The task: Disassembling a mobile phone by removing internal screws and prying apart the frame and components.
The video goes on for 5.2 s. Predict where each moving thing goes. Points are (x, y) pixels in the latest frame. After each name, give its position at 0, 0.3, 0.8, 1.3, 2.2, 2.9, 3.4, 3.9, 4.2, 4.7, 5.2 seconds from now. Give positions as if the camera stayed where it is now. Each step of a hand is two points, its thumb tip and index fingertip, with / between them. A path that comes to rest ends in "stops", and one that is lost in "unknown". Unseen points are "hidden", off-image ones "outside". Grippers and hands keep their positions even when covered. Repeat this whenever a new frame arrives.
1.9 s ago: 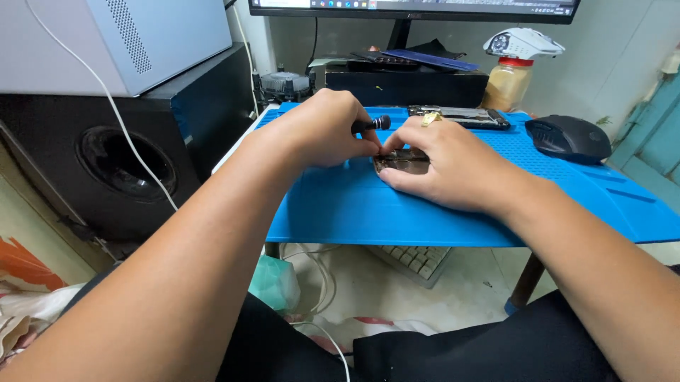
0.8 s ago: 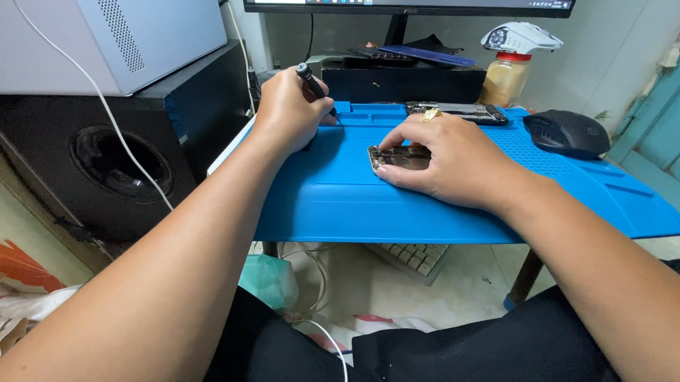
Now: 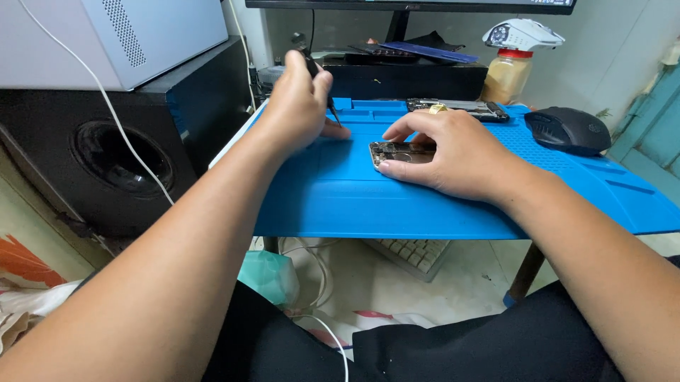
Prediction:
black precision screwdriver: (317, 76) (311, 84) (318, 91) (325, 87) (358, 94) (360, 94) (361, 94) (361, 94) (362, 95) (349, 85) (350, 86)
left hand: (333, 72)/(317, 79) (322, 75)/(312, 81) (331, 86)/(326, 84) (338, 78)/(335, 81) (369, 83)/(366, 88) (373, 82)/(368, 86) (373, 84)/(368, 86) (374, 83)/(368, 85) (375, 84)/(369, 87) (362, 77)/(356, 77) (362, 85)/(337, 30)
right hand: (381, 169)/(383, 143) (379, 161)/(382, 135) (406, 130)/(396, 128) (400, 136)/(395, 129) (397, 139)/(398, 131) (397, 138)/(399, 134) (400, 138)/(401, 134) (399, 141)/(403, 135) (399, 140)/(403, 135) (388, 143)/(397, 131) (380, 153)/(372, 150)

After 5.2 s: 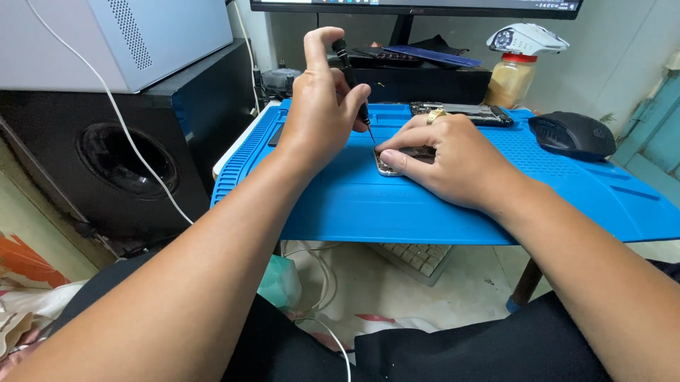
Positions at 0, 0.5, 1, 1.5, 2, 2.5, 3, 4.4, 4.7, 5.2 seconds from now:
black precision screwdriver: (355, 89) (362, 89) (374, 89) (378, 88) (381, 89) (379, 89) (323, 89) (368, 96) stops
left hand: (367, 89)/(342, 34) (374, 93)/(353, 38) (383, 95)/(376, 33) (387, 97)/(384, 35) (376, 86)/(388, 35) (382, 83)/(389, 34) (326, 69)/(310, 36) (363, 79)/(343, 54) stops
right hand: (384, 157)/(376, 153) (384, 157)/(379, 159) (383, 155)/(378, 157) (385, 153)/(379, 153) (385, 153)/(379, 153) (384, 154)/(378, 152) (384, 156)/(375, 153) (400, 141)/(405, 142) stops

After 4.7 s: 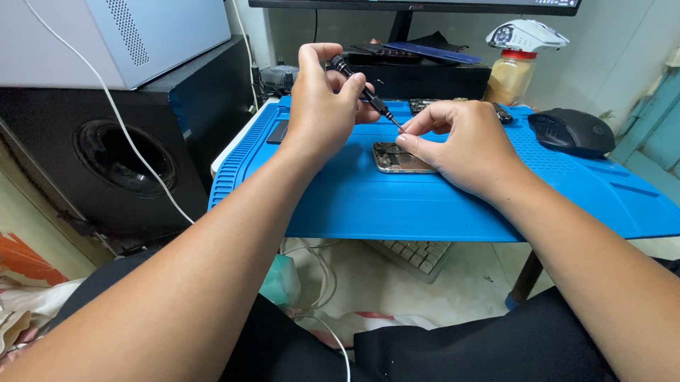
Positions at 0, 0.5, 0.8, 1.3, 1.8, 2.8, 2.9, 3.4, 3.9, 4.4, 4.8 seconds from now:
black precision screwdriver: (367, 93) (367, 94) (364, 94) (366, 78) (370, 90) (356, 85) (359, 87) (364, 93) (376, 91) stops
left hand: (362, 75)/(341, 51) (362, 75)/(342, 49) (359, 76)/(340, 49) (369, 63)/(361, 22) (372, 76)/(372, 34) (359, 66)/(347, 32) (363, 70)/(350, 35) (368, 76)/(360, 39) (382, 78)/(384, 34) (389, 73)/(392, 38) (392, 67)/(387, 36)
right hand: (398, 140)/(403, 141) (397, 140)/(404, 141) (394, 144)/(401, 140) (379, 169)/(380, 152) stops

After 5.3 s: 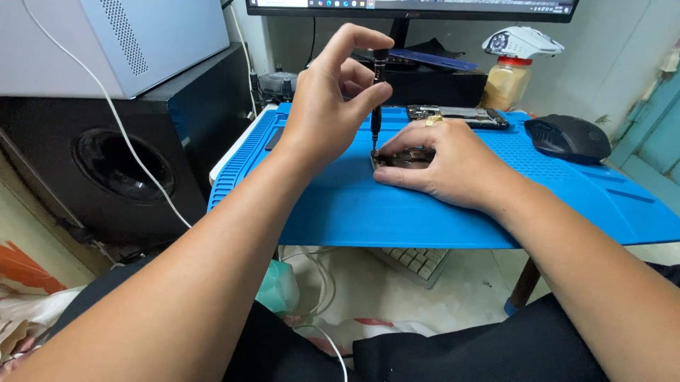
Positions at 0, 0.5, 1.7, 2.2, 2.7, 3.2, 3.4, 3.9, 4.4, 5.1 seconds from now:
black precision screwdriver: (377, 100) (377, 99) (382, 99) (382, 100) (383, 100) (384, 100) (385, 101) (378, 101) (383, 102) (268, 34)
left hand: (387, 86)/(389, 48) (390, 84)/(388, 46) (392, 85)/(397, 45) (392, 86)/(397, 44) (393, 87)/(398, 45) (397, 84)/(399, 44) (390, 82)/(400, 42) (389, 91)/(391, 50) (395, 86)/(398, 43) (272, 46)/(281, 13)
right hand: (377, 175)/(374, 161) (376, 175)/(375, 161) (378, 176)/(377, 162) (377, 175)/(378, 160) (377, 175)/(376, 161) (377, 175)/(376, 161) (377, 176)/(376, 162) (377, 176)/(378, 161) (377, 176)/(378, 161) (397, 172)/(397, 142)

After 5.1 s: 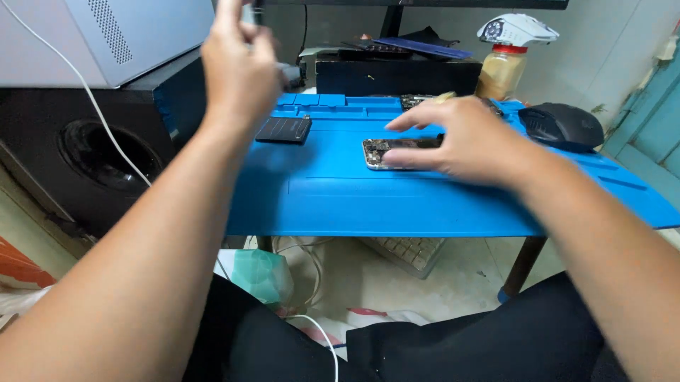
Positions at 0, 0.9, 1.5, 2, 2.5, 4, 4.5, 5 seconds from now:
black precision screwdriver: (255, 19) hidden hidden (343, 71) (349, 61) (243, 50) (231, 38) (251, 43)
gold phone chassis: (407, 152) (397, 119) (403, 109) (403, 111) (405, 106) (320, 74) (299, 92) (299, 92)
black phone chassis: (427, 101) hidden hidden hidden hidden hidden hidden (445, 104)
left hand: (259, 32)/outside (376, 98)/(367, 131) (360, 83)/(343, 121) (355, 81)/(359, 97) (358, 72)/(361, 102) (260, 25)/(260, 59) (254, 25)/(258, 50) (274, 31)/(283, 49)
right hand: (388, 160)/(389, 130) (392, 134)/(400, 107) (441, 100)/(415, 102) (433, 113)/(417, 111) (432, 115)/(416, 110) (349, 106)/(349, 72) (332, 104)/(338, 75) (441, 117)/(438, 94)

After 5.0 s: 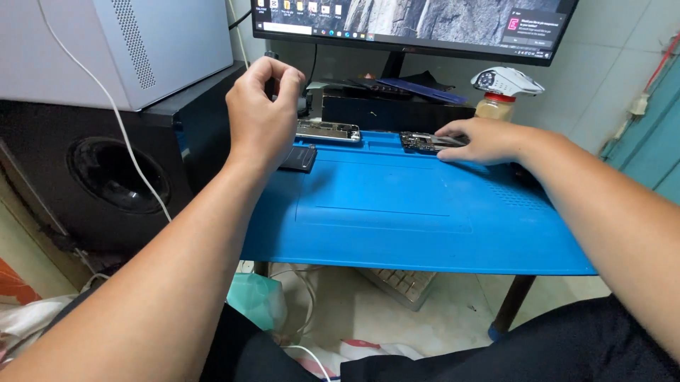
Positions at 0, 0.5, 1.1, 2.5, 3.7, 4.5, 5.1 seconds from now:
black precision screwdriver: (272, 81) (321, 125) (335, 117) (367, 122) (355, 123) (375, 121) (372, 123)
black phone chassis: (442, 143) (440, 148) (413, 190) (405, 190) stops
left hand: (294, 71)/(300, 87) (317, 98)/(334, 75) (347, 107)/(322, 77) (368, 120)/(375, 67) (357, 120)/(350, 71) (373, 122)/(391, 67) (374, 118)/(385, 66)
right hand: (438, 155)/(436, 134) (437, 160)/(437, 133) (416, 207)/(402, 171) (388, 202)/(379, 175) stops

